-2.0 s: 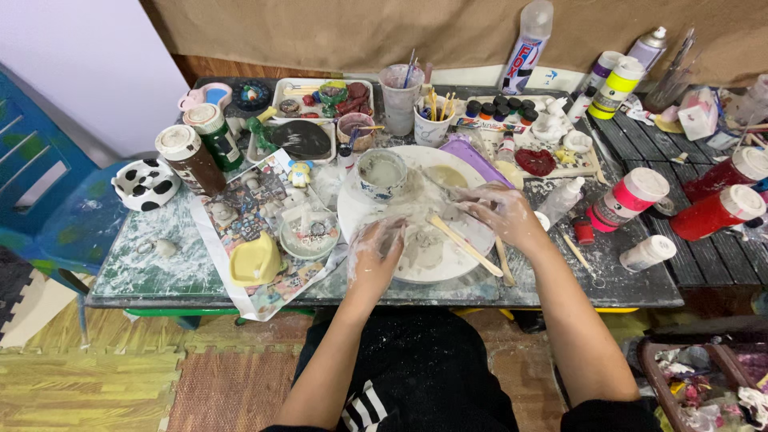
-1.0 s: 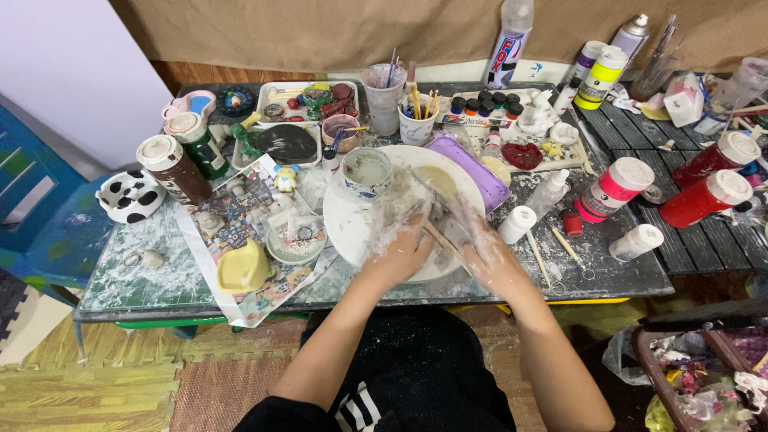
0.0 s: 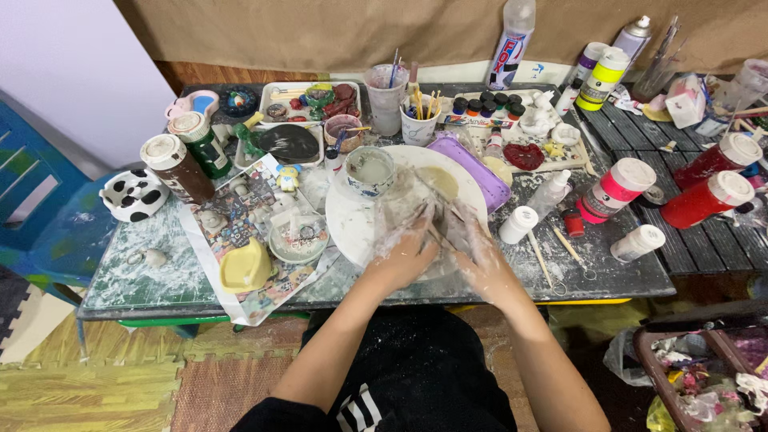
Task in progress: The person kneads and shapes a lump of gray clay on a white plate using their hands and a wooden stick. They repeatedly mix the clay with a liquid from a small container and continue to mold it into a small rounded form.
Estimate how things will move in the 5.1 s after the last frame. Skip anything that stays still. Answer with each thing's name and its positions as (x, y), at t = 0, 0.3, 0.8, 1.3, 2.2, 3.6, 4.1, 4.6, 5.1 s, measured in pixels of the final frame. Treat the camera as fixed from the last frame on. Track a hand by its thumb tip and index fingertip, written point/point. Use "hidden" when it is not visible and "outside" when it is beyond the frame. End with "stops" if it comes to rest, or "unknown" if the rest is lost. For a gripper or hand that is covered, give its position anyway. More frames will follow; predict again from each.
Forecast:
flat wooden stick: (440, 240) (443, 245) (441, 243) (441, 249) (443, 261) (482, 199) (447, 190) stops
left hand: (436, 245)/(428, 207) (437, 252)/(427, 212) (431, 246)/(427, 204) (429, 245)/(429, 213) (430, 246)/(430, 216) (390, 220)/(402, 199) (372, 229)/(378, 204) stops
right hand: (450, 248)/(461, 200) (453, 260)/(459, 205) (458, 253)/(459, 201) (450, 257)/(443, 214) (469, 237)/(467, 222) (514, 218)/(509, 206) (466, 223)/(462, 215) (419, 275)/(422, 245) (460, 274)/(457, 254)

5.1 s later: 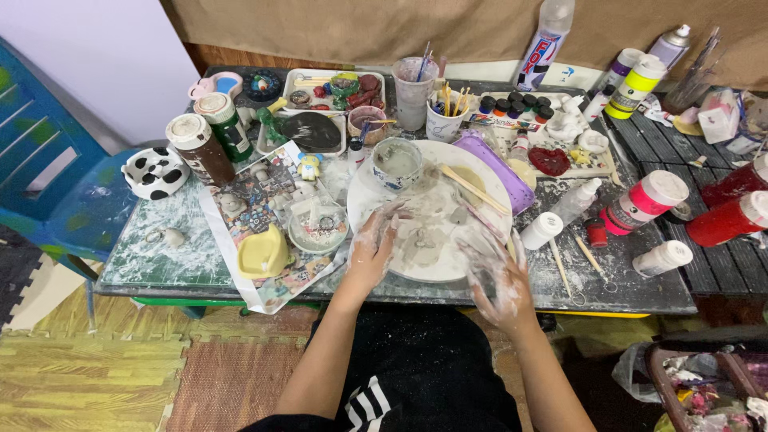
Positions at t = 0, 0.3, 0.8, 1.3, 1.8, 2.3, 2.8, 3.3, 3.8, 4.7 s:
round white plate: (428, 210) (428, 210) (428, 210) (428, 210) (428, 210) (428, 210) (432, 210) (439, 222) (415, 217) (418, 215)
left hand: (396, 224)/(402, 203) (398, 229)/(405, 204) (397, 230)/(403, 207) (395, 225)/(401, 206) (357, 247)/(360, 226) (378, 249)/(361, 220) (377, 244)/(351, 219) (372, 253)/(359, 230) (348, 257)/(332, 238) (338, 254)/(328, 235)
right hand: (474, 276)/(473, 255) (494, 270)/(496, 263) (482, 267)/(487, 236) (487, 267)/(495, 254) (486, 271)/(490, 257) (494, 257)/(527, 231) (503, 251)/(513, 231) (511, 263)/(522, 241) (486, 256)/(496, 228) (482, 255)/(495, 226)

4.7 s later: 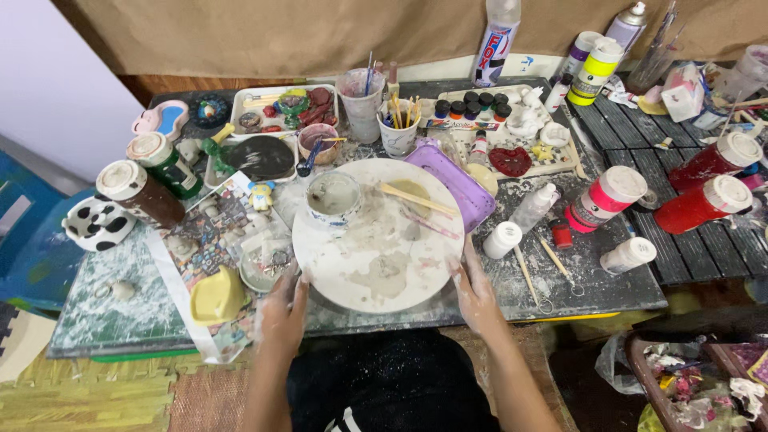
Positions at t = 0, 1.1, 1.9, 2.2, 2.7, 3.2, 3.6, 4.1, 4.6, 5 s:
small clay-stained container: (334, 200) (334, 200) (324, 195) (317, 201) (337, 204) (340, 205) (337, 208) stops
flat wooden stick: (416, 199) (416, 199) (416, 199) (416, 199) (420, 200) (423, 201) (437, 170) (365, 198) (388, 194) (386, 210)
left hand: (306, 278)/(295, 259) (323, 248)/(310, 225) (315, 234)/(307, 202) (320, 233)/(328, 213) (349, 234)/(337, 202) (371, 245)/(329, 197) stops
right hand: (452, 264)/(464, 231) (446, 246)/(438, 219) (365, 237)/(366, 163) (369, 253)/(362, 183) (402, 168)/(384, 178) (452, 217)/(452, 196) (462, 184)/(457, 169) (377, 200)/(376, 189) (411, 186)/(404, 198) (411, 225)/(405, 208)

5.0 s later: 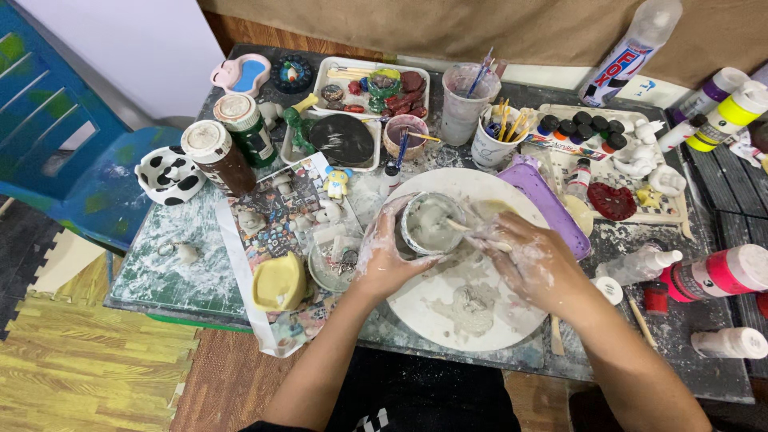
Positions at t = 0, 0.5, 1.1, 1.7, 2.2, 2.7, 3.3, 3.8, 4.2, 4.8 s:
small clay-stained container: (431, 226) (435, 226) (431, 224) (434, 215) (433, 198) stops
flat wooden stick: (478, 235) (467, 220) (472, 224) (471, 214) (455, 229) (456, 200) (462, 224) (467, 228) (457, 219) (489, 212)
left hand: (439, 260)/(407, 198) (437, 260)/(410, 198) (439, 258)/(409, 196) (442, 250)/(409, 191) (440, 234)/(406, 181) (441, 230)/(406, 174) stops
right hand: (489, 249)/(488, 230) (481, 212)/(470, 215) (496, 252)/(479, 231) (484, 215)/(478, 204) (459, 210)/(465, 202) (468, 176)/(467, 177) (482, 229)/(464, 208) (485, 216)/(478, 210) (463, 195)/(463, 195) (510, 193)/(496, 192)

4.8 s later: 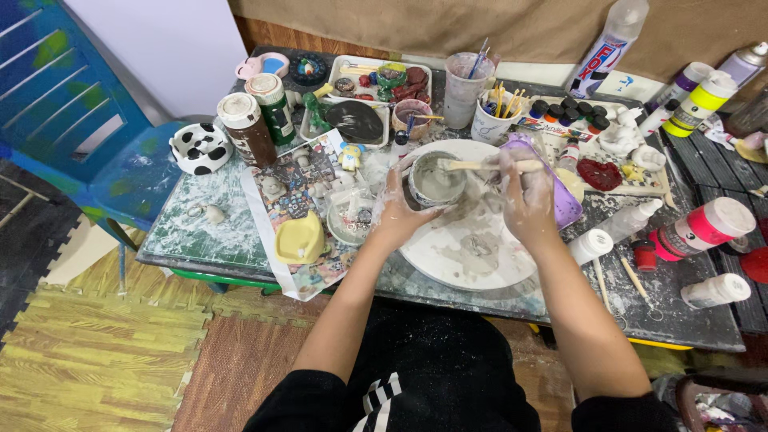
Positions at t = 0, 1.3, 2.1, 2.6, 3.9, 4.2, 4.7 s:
flat wooden stick: (490, 166) (464, 178) (471, 181) (463, 187) (480, 180) (475, 184) (463, 189)
right hand: (507, 163)/(495, 166) (471, 169)/(462, 175) (482, 194)/(474, 181) (472, 190)/(463, 184) (491, 177)/(482, 175) (487, 200)/(476, 186) (475, 190)/(468, 187)

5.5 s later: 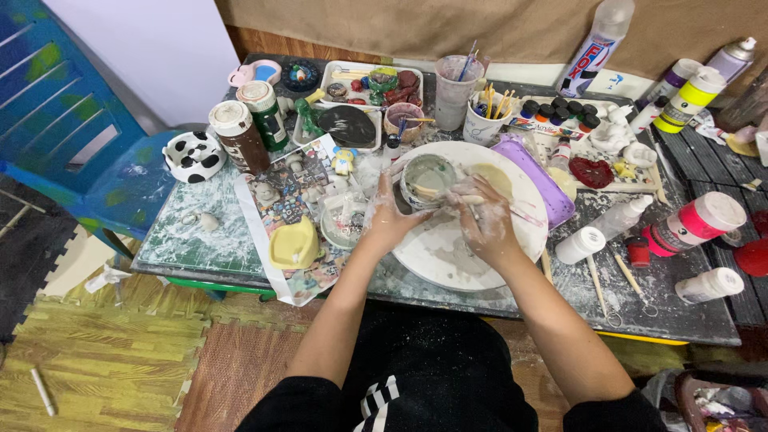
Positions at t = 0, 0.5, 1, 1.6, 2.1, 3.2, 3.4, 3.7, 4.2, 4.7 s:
flat wooden stick: (450, 196) (461, 169) (458, 181) (480, 173) (470, 183) (545, 183) (580, 202) (594, 240) (497, 266) (510, 270)
left hand: (431, 214)/(389, 163) (430, 214)/(399, 165) (429, 214)/(396, 163) (429, 216)/(386, 165) (432, 214)/(401, 166) (430, 210)/(383, 166) (427, 210)/(395, 162) (424, 210)/(395, 162) (425, 208)/(395, 158) (440, 241)/(431, 216)
right hand: (459, 199)/(453, 195) (473, 156)/(461, 168) (467, 172)/(457, 179) (489, 169)/(487, 176) (491, 166)/(480, 177) (573, 183)/(560, 183) (627, 214)/(611, 209) (628, 252)/(611, 248) (533, 282)/(514, 276) (528, 286)/(515, 281)

